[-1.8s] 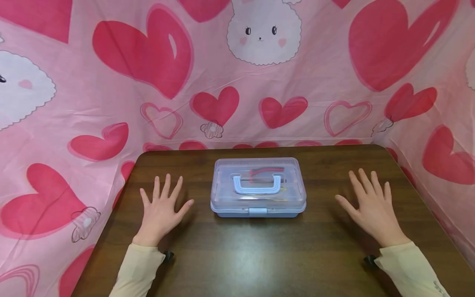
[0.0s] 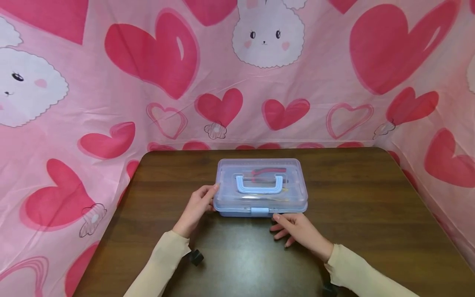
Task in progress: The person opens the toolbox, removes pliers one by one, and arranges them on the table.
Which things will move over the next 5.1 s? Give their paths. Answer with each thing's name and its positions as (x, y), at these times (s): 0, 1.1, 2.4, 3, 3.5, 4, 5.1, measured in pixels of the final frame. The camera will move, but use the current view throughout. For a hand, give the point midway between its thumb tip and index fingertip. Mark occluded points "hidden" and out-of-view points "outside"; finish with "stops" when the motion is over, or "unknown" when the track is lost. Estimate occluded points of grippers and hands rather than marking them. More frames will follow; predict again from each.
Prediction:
right hand: (273, 222) (265, 216) (265, 216) (265, 213) (263, 214) (261, 216) (266, 225)

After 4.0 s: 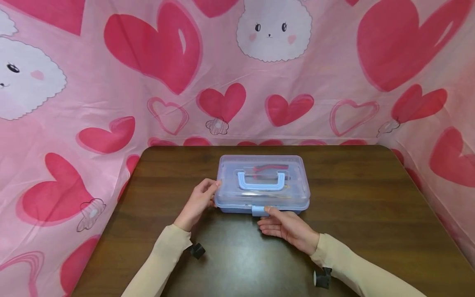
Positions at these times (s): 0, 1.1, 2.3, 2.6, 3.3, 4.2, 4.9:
left hand: (219, 186) (219, 187) (217, 188) (217, 193) (217, 193) (212, 185) (211, 167)
right hand: (263, 214) (268, 223) (317, 207) (310, 197) (308, 198) (312, 185) (316, 168)

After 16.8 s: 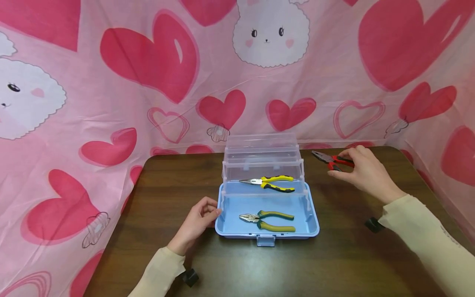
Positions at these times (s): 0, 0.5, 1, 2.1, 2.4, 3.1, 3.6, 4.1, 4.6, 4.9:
red and black pliers: (336, 163) (367, 172) (396, 185) (408, 190) (408, 190) (408, 191) (411, 197) stops
right hand: (337, 167) (371, 177) (402, 188) (415, 194) (418, 194) (419, 193) (395, 184) (356, 182) (323, 182) (302, 183)

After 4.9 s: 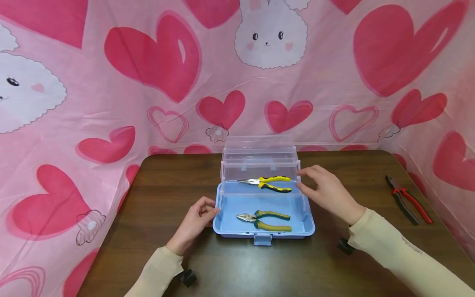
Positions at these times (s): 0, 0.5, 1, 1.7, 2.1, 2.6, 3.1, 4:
yellow and black needle-nose pliers: (264, 182) (264, 182) (264, 182) (264, 181) (265, 180) (269, 181) (289, 180) (353, 189)
right hand: (299, 183) (274, 185) (265, 187) (266, 187) (268, 185) (272, 185) (294, 186) (358, 197)

